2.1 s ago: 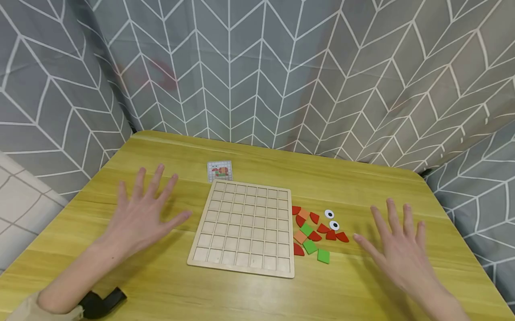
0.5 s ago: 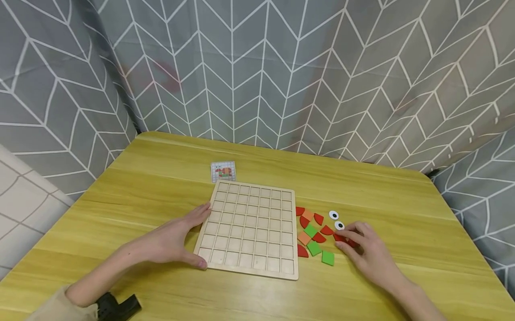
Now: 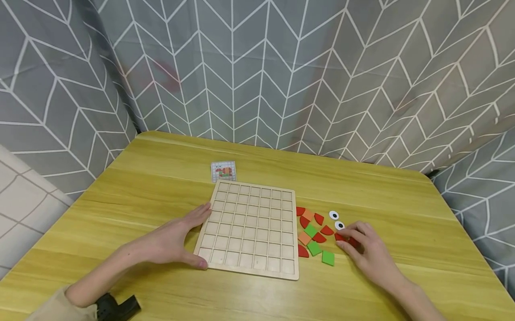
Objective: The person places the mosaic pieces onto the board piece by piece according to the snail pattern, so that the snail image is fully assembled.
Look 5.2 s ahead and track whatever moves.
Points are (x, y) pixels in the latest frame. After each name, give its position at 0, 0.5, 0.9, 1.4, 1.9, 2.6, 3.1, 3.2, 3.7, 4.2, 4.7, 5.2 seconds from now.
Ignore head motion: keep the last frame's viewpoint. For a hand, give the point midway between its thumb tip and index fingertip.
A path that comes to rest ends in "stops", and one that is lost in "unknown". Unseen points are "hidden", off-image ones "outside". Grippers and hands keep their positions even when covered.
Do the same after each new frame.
red quarter-circle mosaic piece: (341, 237) (332, 228) (309, 216) (294, 208) (280, 208) (275, 211) stops
right hand: (337, 242) (331, 233) (307, 222) (290, 213) (276, 213) (271, 216) (272, 216) (275, 214) (319, 217) (330, 227) (314, 221) (313, 220)

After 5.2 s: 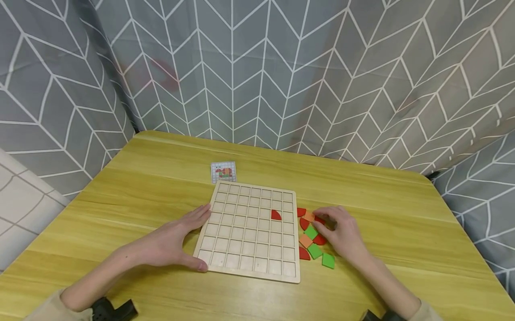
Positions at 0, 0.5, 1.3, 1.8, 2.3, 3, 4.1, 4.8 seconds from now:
orange square mosaic piece: (309, 216) (309, 217) (281, 219) (270, 214) (265, 212) stops
right hand: (313, 222) (314, 222) (283, 223) (271, 218) (265, 216) (265, 216) (330, 231) (328, 234)

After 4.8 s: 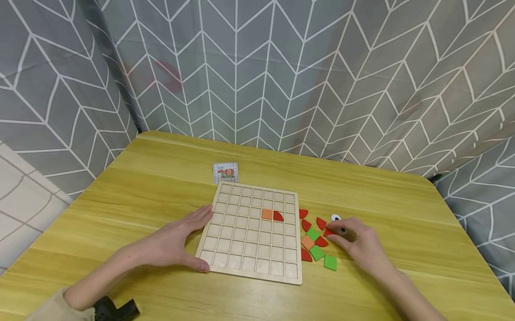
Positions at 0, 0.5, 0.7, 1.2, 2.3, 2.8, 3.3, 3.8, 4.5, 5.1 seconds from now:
red quarter-circle mosaic piece: (327, 233) (328, 232) (329, 231) (324, 226) (281, 226) (277, 226) stops
right hand: (330, 235) (328, 236) (328, 235) (323, 231) (277, 231) (274, 230) (278, 226) (281, 225) (325, 230) (315, 250)

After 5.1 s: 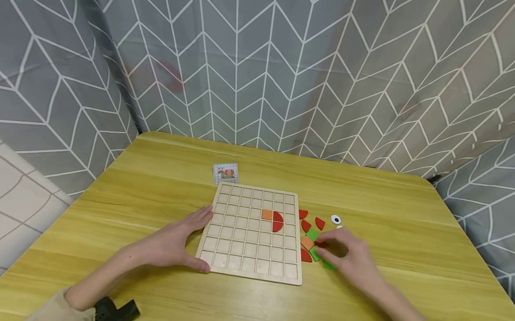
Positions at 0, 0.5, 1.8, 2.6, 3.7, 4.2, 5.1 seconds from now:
orange square mosaic piece: (307, 243) (307, 243) (307, 241) (294, 233) (266, 227) stops
right hand: (315, 250) (312, 250) (311, 246) (297, 239) (268, 229) (267, 228) (288, 226)

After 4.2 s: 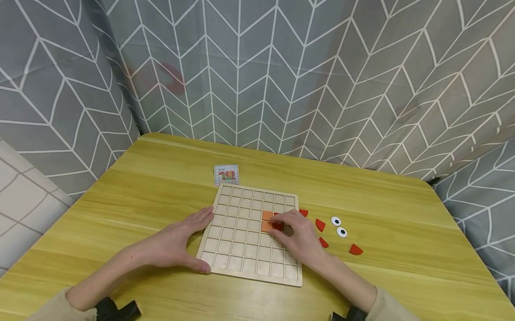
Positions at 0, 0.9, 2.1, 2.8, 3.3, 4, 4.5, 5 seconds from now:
red quarter-circle mosaic piece: (320, 225) (320, 225) (320, 225) (318, 227) (316, 228) (316, 228) (303, 228) (278, 224)
right hand: (267, 230) (289, 227) (324, 232) (320, 229) (319, 231) (321, 231) (307, 230) (280, 226)

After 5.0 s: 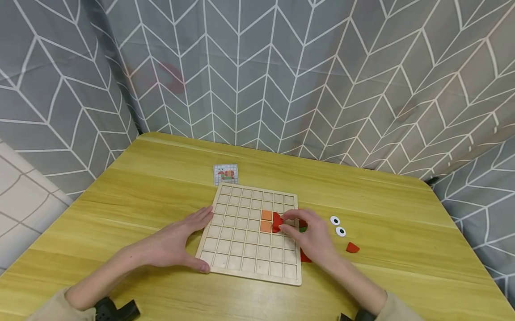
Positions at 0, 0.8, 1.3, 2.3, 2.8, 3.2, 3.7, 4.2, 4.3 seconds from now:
red quarter-circle mosaic piece: (278, 223) (259, 215) stops
right hand: (280, 225) (260, 216) (256, 214) (273, 217) (309, 227) (302, 226) (302, 224) (309, 225) (309, 226)

